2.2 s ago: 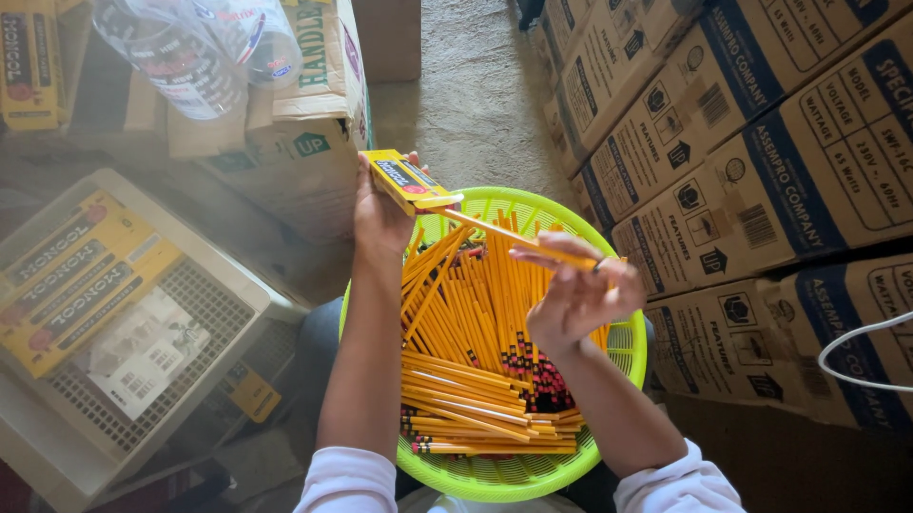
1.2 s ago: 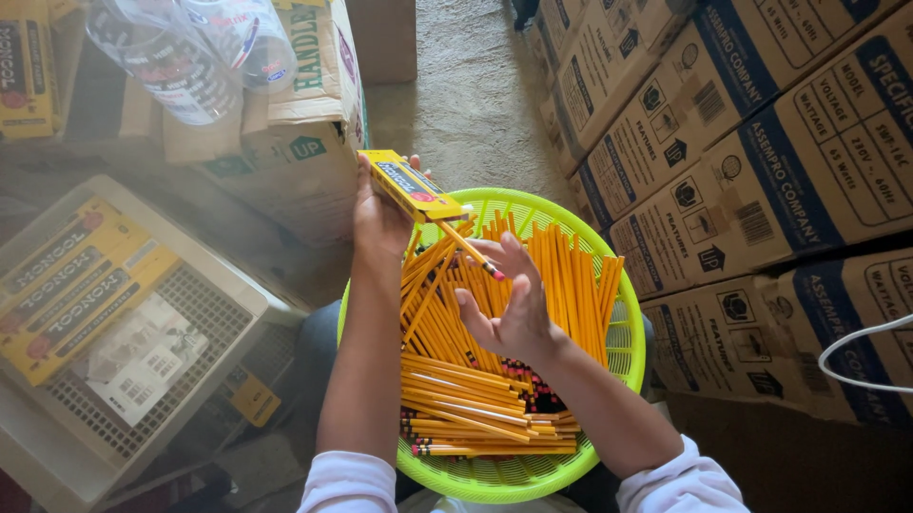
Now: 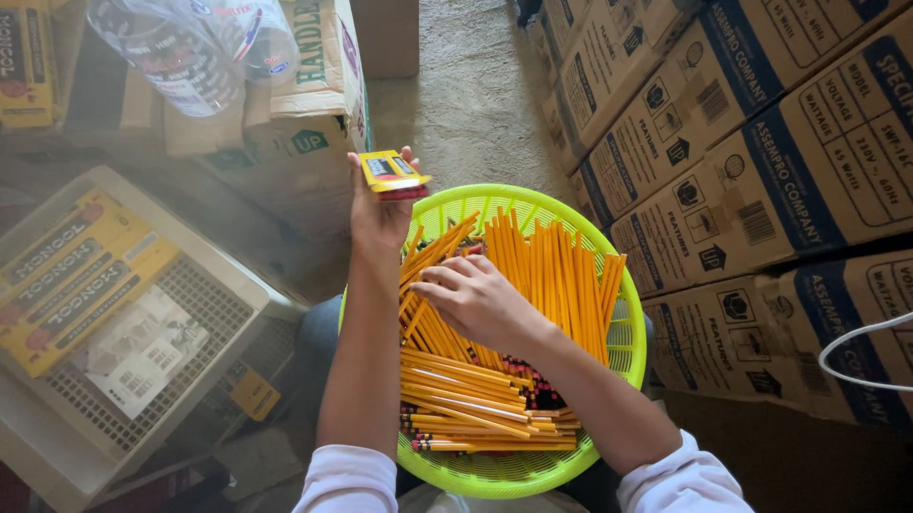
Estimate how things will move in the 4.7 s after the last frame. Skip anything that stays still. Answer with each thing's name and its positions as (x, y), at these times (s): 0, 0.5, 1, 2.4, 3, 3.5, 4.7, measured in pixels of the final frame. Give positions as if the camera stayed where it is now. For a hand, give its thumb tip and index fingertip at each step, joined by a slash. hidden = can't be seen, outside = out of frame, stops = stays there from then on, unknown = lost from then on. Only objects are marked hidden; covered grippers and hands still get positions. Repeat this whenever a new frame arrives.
yellow Mongol pencil box: (391, 172) (403, 175) (400, 173) (402, 177) (407, 177) (416, 181) (435, 192)
yellow pencil: hidden hidden hidden (489, 265) (490, 262) (459, 238) hidden
left hand: (347, 159)/(391, 150) (352, 156)/(391, 152) (351, 155)/(391, 152) (352, 154)/(392, 149) (354, 152)/(396, 148) (360, 151)/(402, 149) (401, 149)/(400, 145)
right hand: (435, 306)/(414, 284) (438, 323)/(409, 301) (423, 340)/(405, 327) (543, 315)/(574, 326) (535, 306)/(558, 308) (473, 276)/(482, 255) (494, 261)/(486, 250)

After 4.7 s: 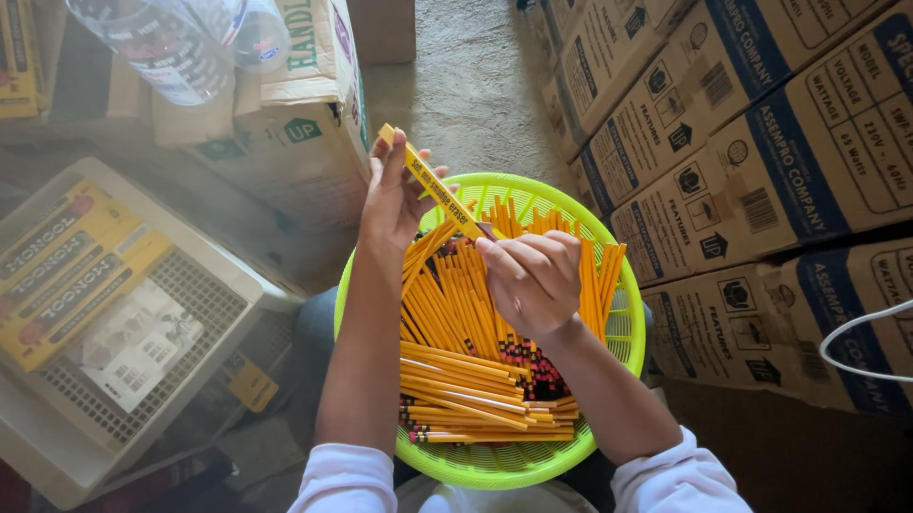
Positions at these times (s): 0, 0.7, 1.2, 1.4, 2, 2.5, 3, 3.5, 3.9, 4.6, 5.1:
yellow Mongol pencil box: (432, 182) (430, 188) (430, 191) (432, 193) (432, 201) (431, 197) (431, 197) (440, 198) (491, 189) (475, 161) (467, 150)
left hand: (397, 138)/(396, 134) (398, 142)/(383, 131) (399, 144)/(373, 138) (400, 148)/(381, 142) (421, 159)/(390, 141) (421, 159)/(386, 142) (422, 159)/(388, 140) (435, 164)/(398, 141) (466, 194)/(488, 144) (485, 199)/(504, 162) (477, 216)/(496, 152)
right hand: (492, 253)/(484, 242) (491, 228)/(496, 209) (497, 220)/(490, 201) (494, 224)/(491, 205) (476, 247)/(469, 209) (469, 243)/(461, 215) (464, 251)/(464, 217) (459, 252)/(467, 220) (538, 203)/(521, 190) (497, 207)/(503, 186) (493, 210)/(507, 194)

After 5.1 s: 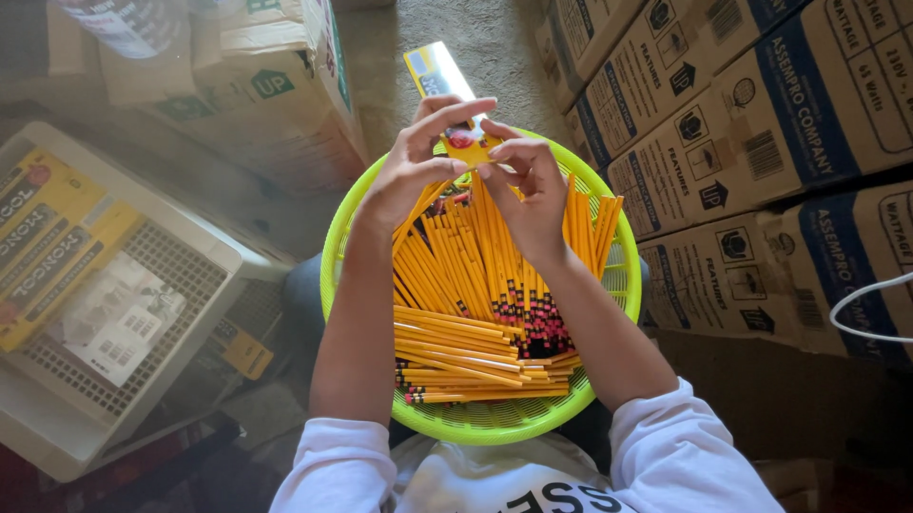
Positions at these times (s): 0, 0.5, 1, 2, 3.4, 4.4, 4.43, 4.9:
yellow Mongol pencil box: (451, 103) (444, 103) (437, 97) (457, 98) (378, 129) outside outside outside
left hand: (463, 177)/(483, 105) (452, 186)/(473, 79) (430, 185)/(467, 75) (477, 174)/(487, 106) (403, 169)/(423, 115) (54, 326)/(41, 308) (67, 328)/(59, 312) (118, 310)/(68, 282)
right hand: (482, 171)/(497, 151) (477, 174)/(491, 155) (472, 177)/(491, 149) (489, 163)/(510, 141) (432, 175)/(459, 158) (405, 224)/(398, 198) stops

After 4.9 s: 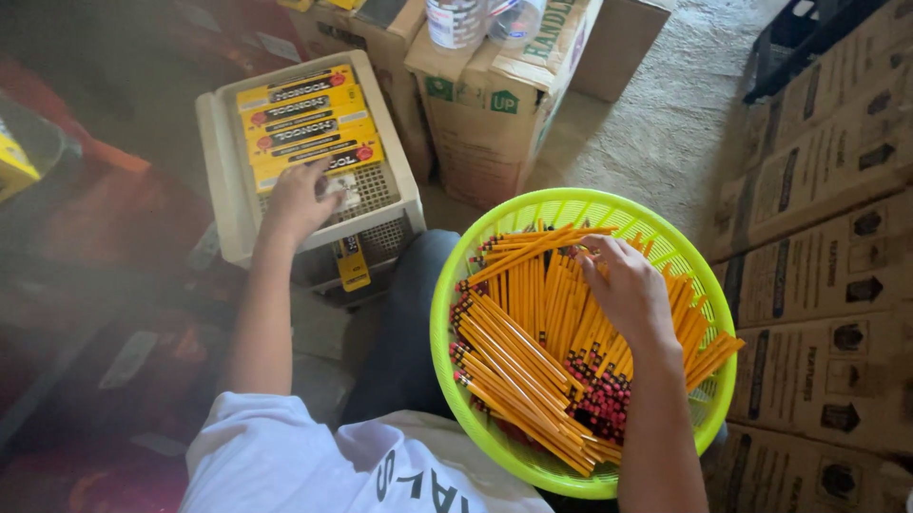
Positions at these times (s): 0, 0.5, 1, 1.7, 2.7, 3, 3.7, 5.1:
yellow Mongol pencil box: (317, 162) (420, 171) stops
yellow Mongol pencil box: (351, 264) (353, 239) (347, 242) (748, 221) (646, 201) (641, 187) (596, 159) (614, 157)
left hand: (340, 191)/(327, 155) (381, 276)/(366, 243) (360, 254)/(367, 237) (679, 258)/(710, 204) (651, 261)/(677, 183) (647, 225)/(650, 149) (597, 141)/(611, 118) (623, 169)/(631, 167)
right hand: (583, 259)/(588, 241) (601, 267)/(607, 254) (613, 272)/(622, 258) (704, 242)/(715, 216) (692, 251)/(692, 225) (672, 250)/(676, 229) (610, 273)/(625, 257) (637, 250)/(639, 234)

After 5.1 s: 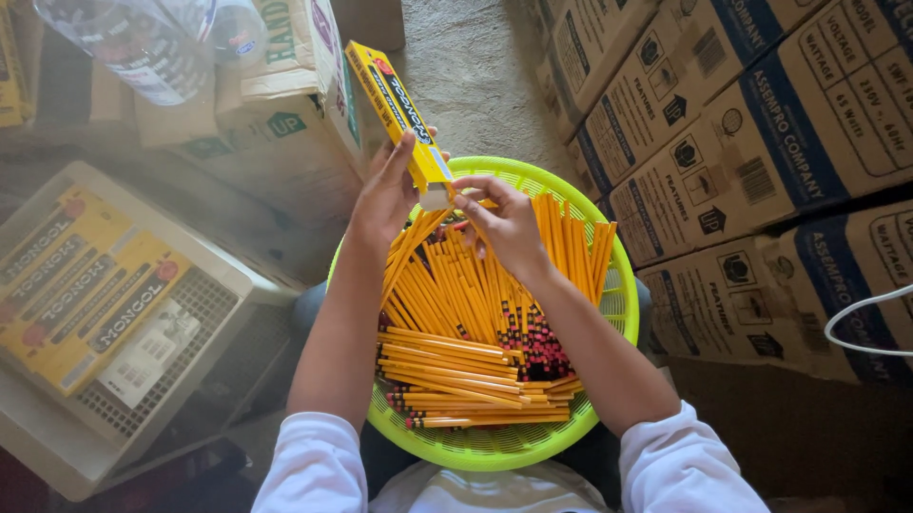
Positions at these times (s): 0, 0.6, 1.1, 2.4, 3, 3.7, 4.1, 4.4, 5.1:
yellow Mongol pencil box: (401, 121) (428, 136) (385, 122) (385, 124) (377, 112) (398, 130) (385, 135) (312, 141) (325, 137)
yellow pencil: hidden (519, 253) (507, 250) (499, 243) (501, 252) (507, 249) (495, 240) (447, 157) (454, 155)
left hand: (401, 136)/(416, 125) (432, 142)/(442, 140) (395, 133)/(385, 119) (408, 140)/(417, 136) (410, 140)/(397, 109) (440, 161)/(456, 161) (414, 152)/(424, 143) (350, 128)/(358, 125) (354, 124)/(367, 125)
right hand: (460, 202)/(455, 185) (494, 184)/(482, 184) (485, 205)/(475, 196) (473, 198)/(475, 181) (470, 207)/(455, 182) (478, 196)/(491, 175) (477, 191)/(476, 175) (520, 172)/(506, 149) (514, 170)/(511, 146)

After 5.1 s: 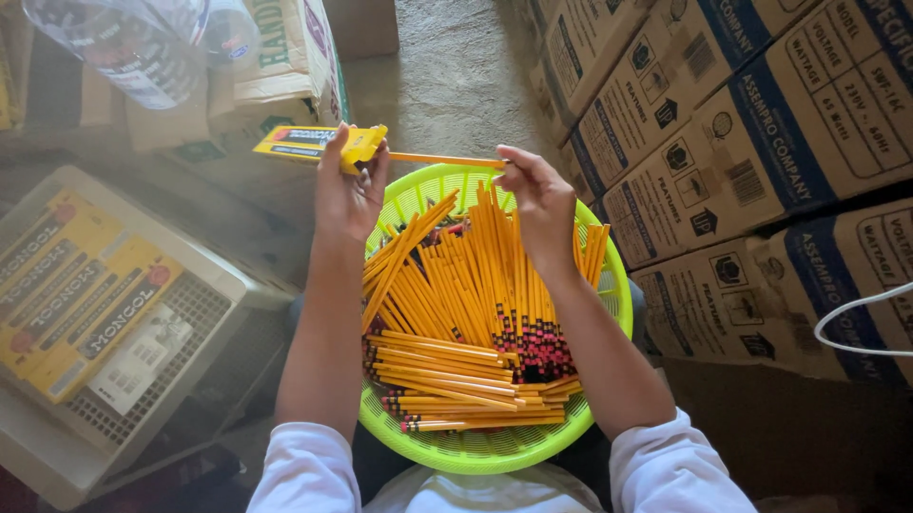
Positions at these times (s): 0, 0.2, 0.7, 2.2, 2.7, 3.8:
yellow Mongol pencil box: (318, 144) (346, 142) (403, 152) (415, 160) (410, 158) (394, 146)
yellow pencil: (447, 160) (446, 179) hidden hidden hidden hidden
left hand: (346, 131)/(360, 131) (372, 136)/(387, 137) (423, 151)/(457, 166) (418, 152)/(462, 168) (413, 148)/(465, 168) (379, 143)/(447, 164)
right hand: (506, 174)/(503, 150) (472, 197)/(480, 186) (467, 206)/(462, 190) (465, 206)/(468, 193) (473, 203)/(471, 198) (457, 214)/(455, 199)

